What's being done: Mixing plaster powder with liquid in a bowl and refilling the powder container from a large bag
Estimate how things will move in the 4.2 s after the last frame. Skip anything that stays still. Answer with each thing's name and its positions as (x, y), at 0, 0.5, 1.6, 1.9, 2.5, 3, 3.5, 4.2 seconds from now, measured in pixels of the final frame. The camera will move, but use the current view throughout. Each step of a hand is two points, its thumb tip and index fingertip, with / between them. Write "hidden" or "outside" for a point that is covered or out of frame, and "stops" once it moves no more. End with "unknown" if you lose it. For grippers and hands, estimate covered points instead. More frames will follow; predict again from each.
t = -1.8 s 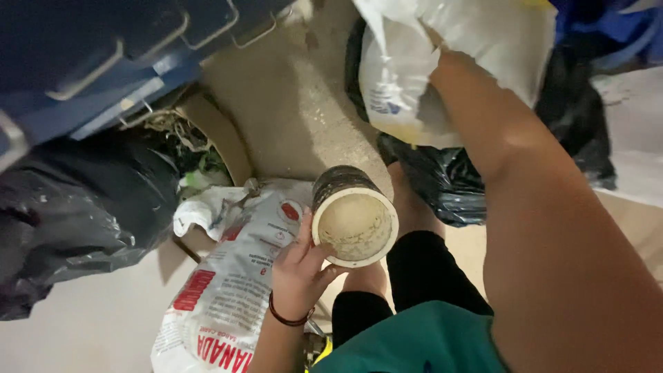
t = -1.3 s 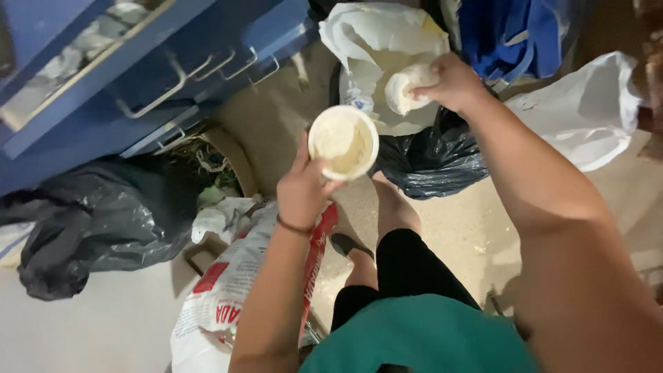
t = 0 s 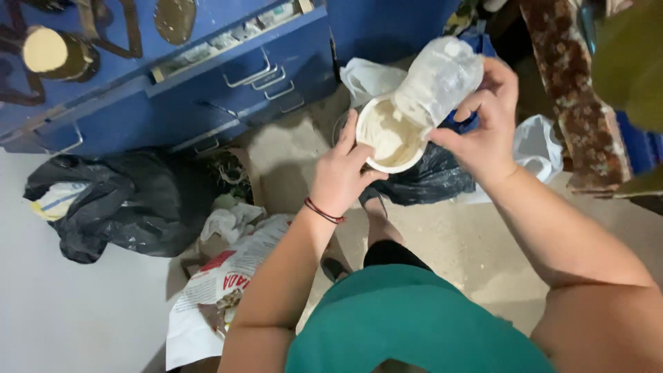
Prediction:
dark powder canister with white rim: (392, 135) (348, 178) outside outside outside outside outside outside
clear plastic scoop cup: (439, 83) (413, 113) hidden hidden hidden hidden hidden hidden
left hand: (381, 168)/(362, 150) (347, 211)/(327, 199) outside outside outside outside outside outside
right hand: (423, 127)/(465, 109) (413, 121)/(433, 118) (334, 228)/(348, 212) (358, 310)/(348, 315) outside outside outside outside

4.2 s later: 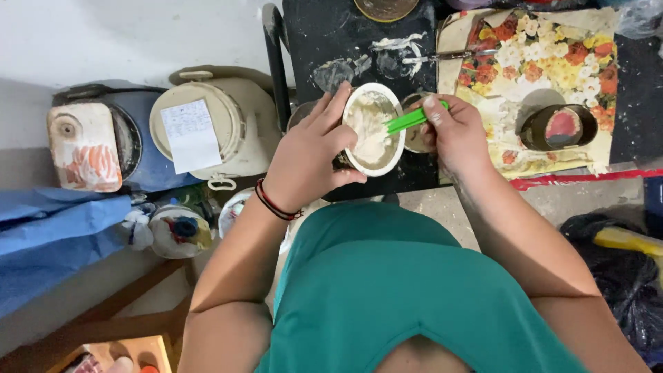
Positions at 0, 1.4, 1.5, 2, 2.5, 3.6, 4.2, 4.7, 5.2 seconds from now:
green-handled spatula: (402, 122) (442, 115) (440, 114) (403, 137) (414, 128) (450, 146) (398, 137) (406, 129) (486, 100)
left hand: (365, 178)/(347, 144) (367, 171)/(343, 144) (368, 173)/(344, 146) (379, 177)/(357, 153) (379, 177)/(358, 148) (367, 175)/(342, 149) (380, 178)/(356, 149) (380, 180)/(354, 152) (367, 171)/(341, 144)
right hand: (428, 99)/(419, 105) (467, 111)/(458, 101) (459, 107)/(447, 99) (402, 127)/(394, 127) (433, 106)/(422, 114) (455, 150)/(451, 142) (400, 132)/(391, 128) (423, 110)/(413, 117) (511, 82)/(500, 87)

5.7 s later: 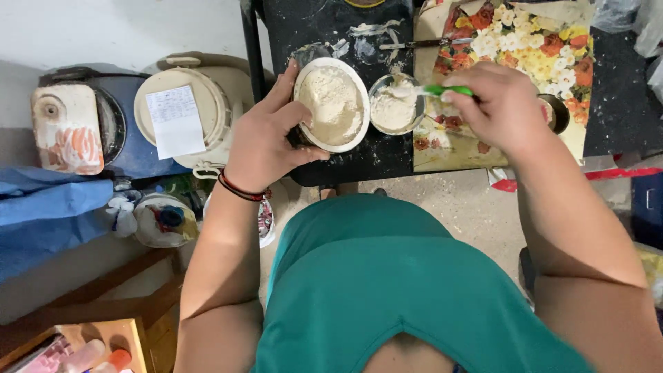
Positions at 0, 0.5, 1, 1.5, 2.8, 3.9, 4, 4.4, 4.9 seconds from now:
dark powder canister with white rim: (329, 106) (328, 106) (330, 109) (299, 64) outside stops
green-handled spatula: (429, 90) (432, 94) (438, 98) (430, 111) (423, 134) stops
red bowl: hidden hidden hidden hidden outside (486, 98) (477, 102) (463, 106) (466, 102)
left hand: (330, 153)/(304, 124) (329, 154)/(303, 125) (332, 157)/(304, 127) (308, 104)/(271, 89) (370, 122)/(358, 103) (367, 110)/(363, 88) (362, 117)/(359, 92) (361, 146)/(359, 115) (359, 150)/(357, 120)
right hand: (440, 96)/(436, 90) (445, 94)/(442, 88) (449, 95)/(448, 89) (482, 101)/(455, 93) outside (489, 140)/(507, 133) (479, 142)/(496, 131) (470, 141)/(484, 130) (476, 139)/(490, 132)

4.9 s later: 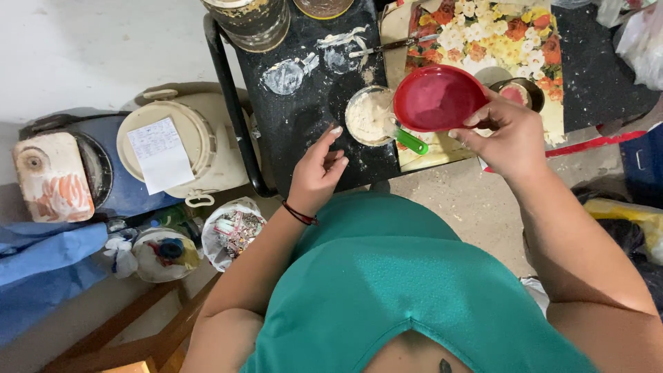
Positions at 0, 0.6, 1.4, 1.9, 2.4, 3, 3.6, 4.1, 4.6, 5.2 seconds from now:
green-handled spatula: (404, 138) (404, 138) (404, 138) (399, 141) (359, 239) (367, 208) (367, 213) (375, 217) (399, 139) (408, 110)
small clear mixing bowl: (373, 116) (373, 116) (373, 116) (372, 117) (331, 224) (344, 196) (344, 200) (347, 191) (371, 118) (370, 118)
red bowl: (439, 98) (451, 86) outside outside stops
left hand: (343, 159)/(337, 130) (343, 161)/(339, 134) (340, 167)/(333, 150) (354, 140)/(347, 111) (326, 246)/(310, 223) (333, 211)/(327, 195) (333, 218)/(323, 199) (332, 213)/(318, 184) (358, 139)/(344, 113) (376, 155)/(349, 90)
right hand: (455, 132)/(467, 124) (466, 121)/(476, 118) outside (405, 58)/(404, 56) (368, 68)/(363, 72) (347, 76)/(337, 81) (357, 171)/(347, 176) (439, 182)/(443, 185) (501, 179)/(503, 174) (398, 119)/(395, 110)

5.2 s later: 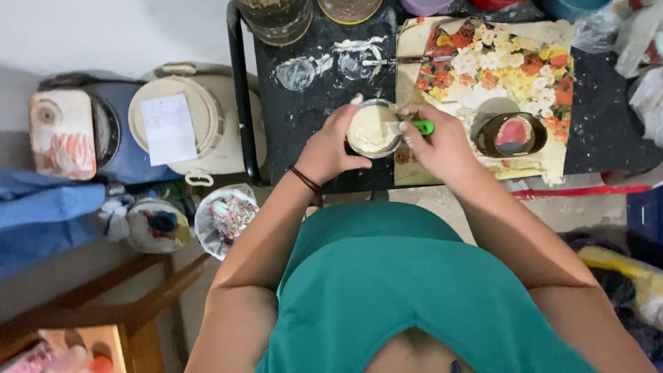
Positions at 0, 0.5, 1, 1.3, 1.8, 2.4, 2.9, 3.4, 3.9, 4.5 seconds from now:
green-handled spatula: (410, 127) (390, 148) (400, 134) (396, 117) (389, 127) (388, 117) (392, 128) (394, 149) stops
red bowl: (495, 3) (495, 3) (495, 3) (495, 3) (495, 3) (495, 3) (495, 3) (495, 3) outside (456, 79)
left hand: (374, 166)/(358, 98) (376, 160)/(366, 97) (375, 154)/(364, 100) (375, 156)/(365, 101) (376, 150)/(367, 109) (376, 154)/(366, 104) (376, 145)/(369, 107) (361, 158)/(357, 99) (321, 180)/(322, 156) (339, 174)/(345, 150)
right hand: (399, 134)/(398, 125) (376, 154)/(376, 142) (385, 138)/(383, 130) (380, 120)/(383, 116) (370, 127)/(371, 123) (369, 119)/(372, 119) (369, 128)/(371, 126) (453, 60)/(454, 52) (488, 3)/(494, 4) (457, 120)/(474, 117)

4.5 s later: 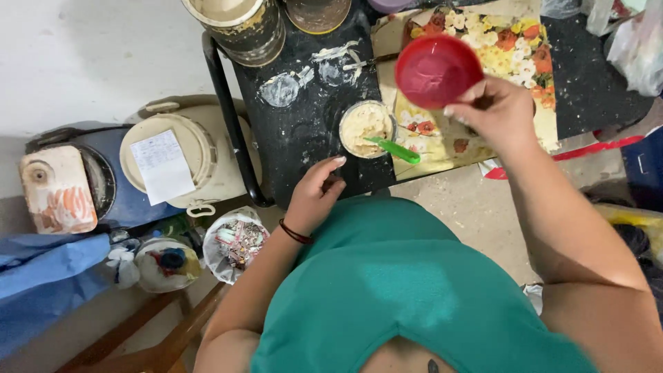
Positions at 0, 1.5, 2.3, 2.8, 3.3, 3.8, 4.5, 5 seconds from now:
green-handled spatula: (392, 148) (392, 148) (392, 148) (392, 148) (394, 136) (377, 137) (389, 114) (388, 115)
red bowl: (438, 72) (425, 114) outside outside hidden hidden hidden hidden
left hand: (341, 183)/(343, 159) (344, 188)/(345, 166) (327, 195)/(322, 175) (338, 175)/(328, 147) (374, 166)/(351, 103) (374, 163)/(350, 106) (375, 160)/(350, 106) (377, 157)/(353, 108)
right hand: (446, 110)/(462, 105) (436, 141)/(452, 134) outside (448, 68)/(457, 43) (380, 144)/(381, 131) (366, 145)/(365, 140) (376, 119)/(375, 114) (373, 124)/(374, 121)

